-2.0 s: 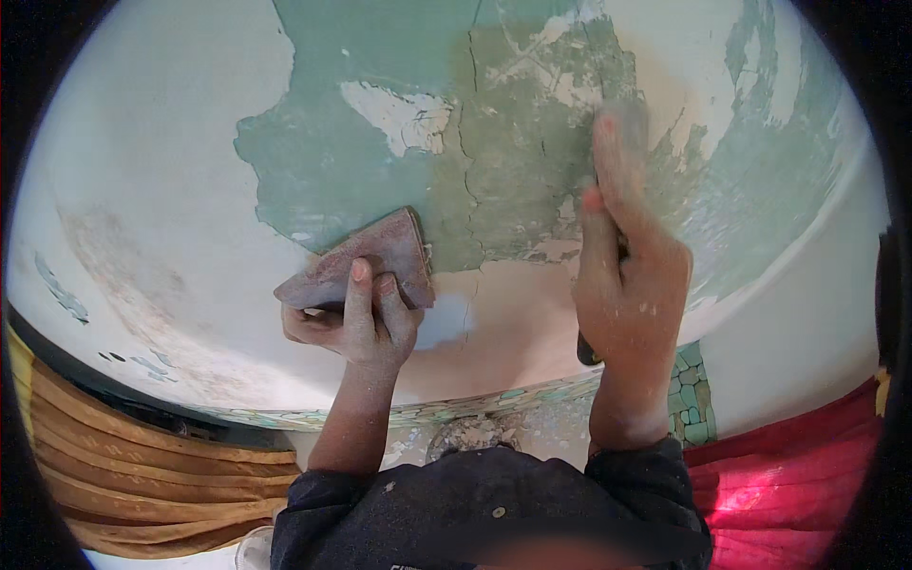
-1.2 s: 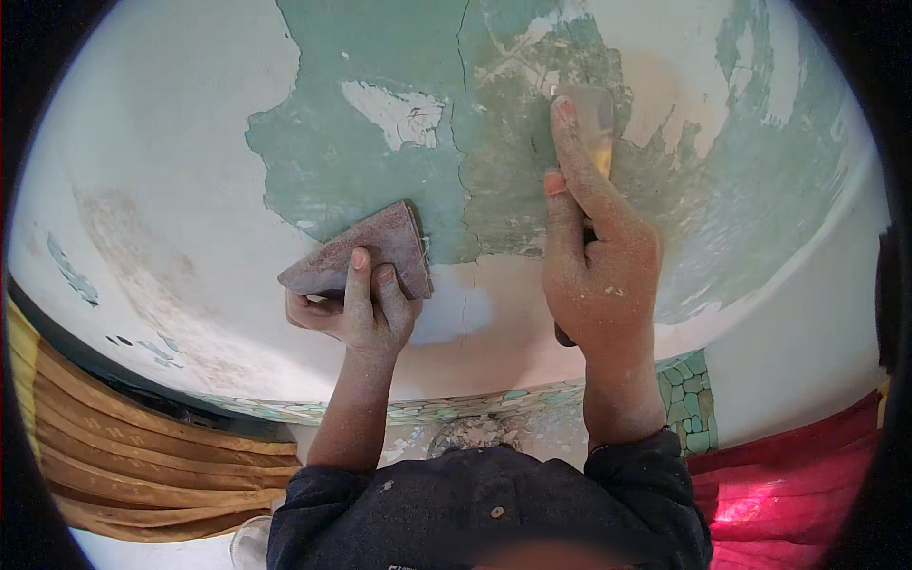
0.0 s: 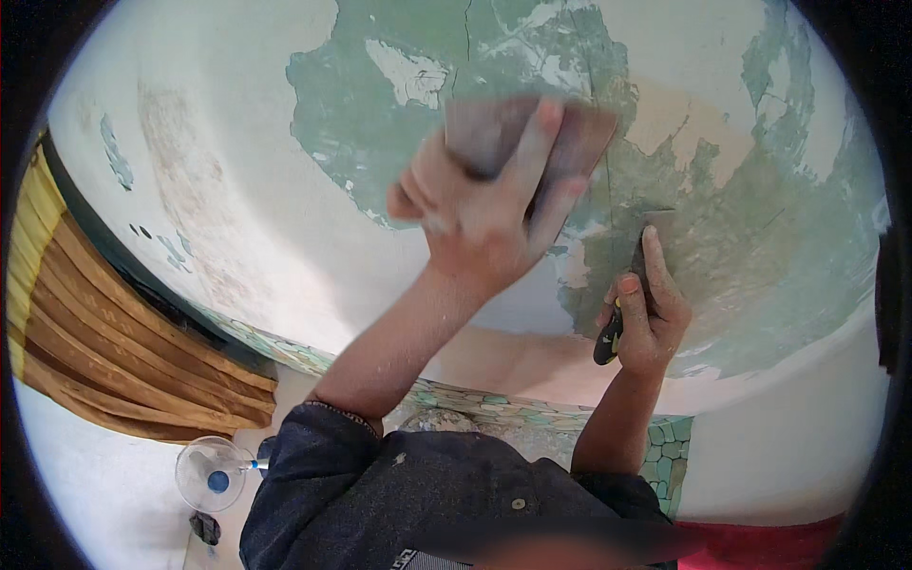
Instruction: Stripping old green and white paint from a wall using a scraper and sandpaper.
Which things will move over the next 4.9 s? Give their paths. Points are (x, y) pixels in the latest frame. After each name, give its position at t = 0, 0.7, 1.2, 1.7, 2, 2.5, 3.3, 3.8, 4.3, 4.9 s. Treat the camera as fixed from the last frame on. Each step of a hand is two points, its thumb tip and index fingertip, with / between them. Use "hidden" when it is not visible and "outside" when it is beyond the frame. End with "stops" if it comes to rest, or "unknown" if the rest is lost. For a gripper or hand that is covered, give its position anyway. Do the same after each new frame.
folded reddish-grey sandpaper: (530, 142) (504, 123) (500, 128) (483, 127) (569, 13) (540, 5) (549, 19) (527, 37) (506, 55) (527, 50)
left hand: (574, 177)/(539, 98) (547, 146)/(519, 74) (544, 148)/(514, 84) (534, 151)/(494, 79) (573, 16)/outside (580, 44)/outside (563, 33)/outside (563, 0)/outside (546, 90)/(521, 17) (549, 101)/(536, 23)
right hand: (625, 276)/(641, 230) (623, 277)/(637, 231) (620, 277)/(634, 234) (620, 280)/(633, 235) (616, 277)/(629, 234) (615, 278)/(626, 236) (616, 278)/(624, 235) stops

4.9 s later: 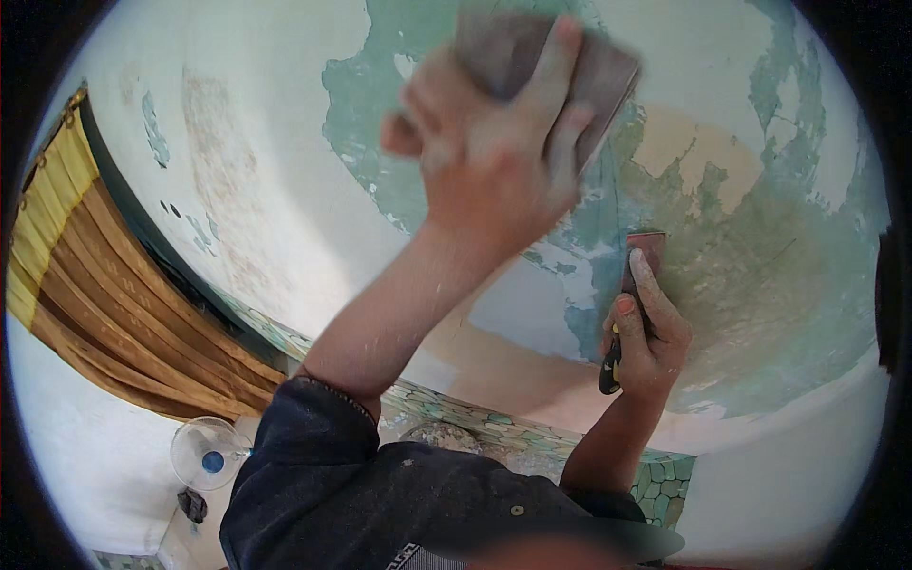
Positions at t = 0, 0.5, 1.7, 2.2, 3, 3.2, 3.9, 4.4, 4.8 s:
folded reddish-grey sandpaper: (549, 68) (530, 106) (526, 161) (533, 156) (531, 129) (615, 57) (571, 29) (525, 30) (583, 38)
left hand: (568, 120)/(558, 42) (553, 140)/(537, 69) (553, 184)/(536, 121) (549, 178)/(539, 115) (553, 156)/(551, 93) (589, 44)/outside (597, 82)/(585, 26) (550, 60)/outside (555, 32)/outside

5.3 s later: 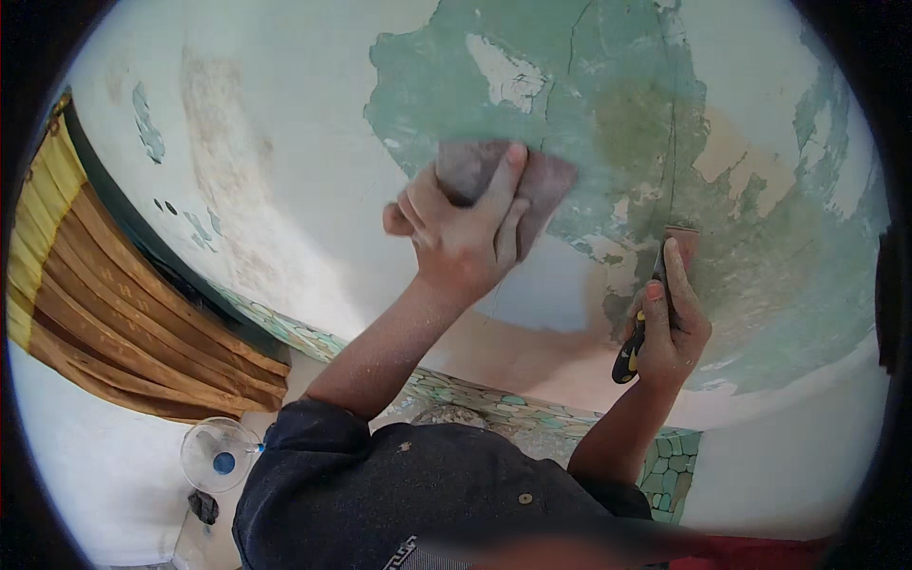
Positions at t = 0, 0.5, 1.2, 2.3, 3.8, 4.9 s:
folded reddish-grey sandpaper: (507, 180) (471, 138) (466, 199) (485, 226) stops
metal scraper with black and yellow handle: (656, 298) (653, 308) (626, 311) (611, 300) (611, 299) (598, 314)
left hand: (516, 199)/(510, 149) (486, 156)/(470, 99) (482, 211)/(467, 174) (486, 241)/(478, 206) stops
right hand: (652, 286)/(665, 246) (662, 295)/(706, 261) (615, 294)/(656, 247) (603, 281)/(625, 238) (609, 270)/(627, 223) (590, 292)/(611, 250)

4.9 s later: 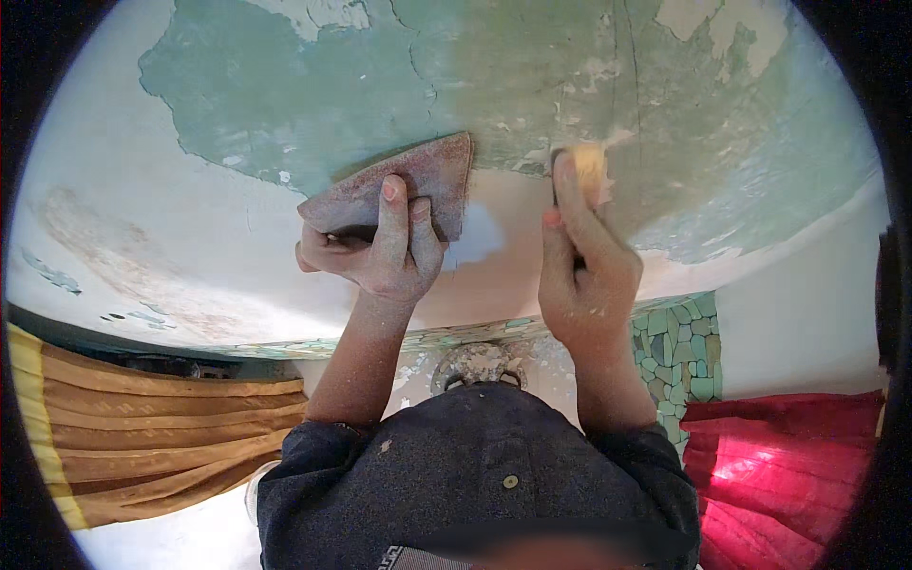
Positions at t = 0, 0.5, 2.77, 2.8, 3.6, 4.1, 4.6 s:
folded reddish-grey sandpaper: (399, 187) (391, 193) (410, 217) stops
metal scraper with black and yellow handle: (577, 239) (612, 264) (615, 258) (613, 259) (619, 261) stops
left hand: (408, 204)/(378, 175) (407, 210)/(378, 177) (429, 227)/(394, 202) (427, 226)/(391, 201) (411, 232)/(381, 209) stops
right hand: (557, 214)/(566, 157) (596, 249)/(609, 207) (600, 243)/(597, 205) (599, 244)/(595, 206) (605, 253)/(596, 215) (605, 247)/(598, 207) (605, 242)/(595, 204)

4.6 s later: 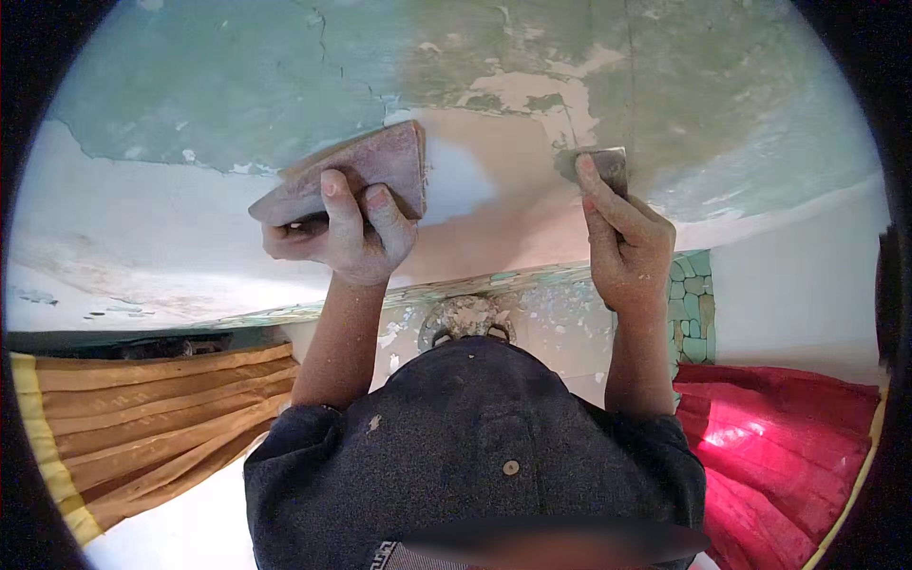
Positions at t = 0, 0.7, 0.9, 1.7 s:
right hand: (592, 195)/(580, 151) (583, 197)/(569, 153) (588, 200)/(575, 157) (583, 194)/(561, 144)

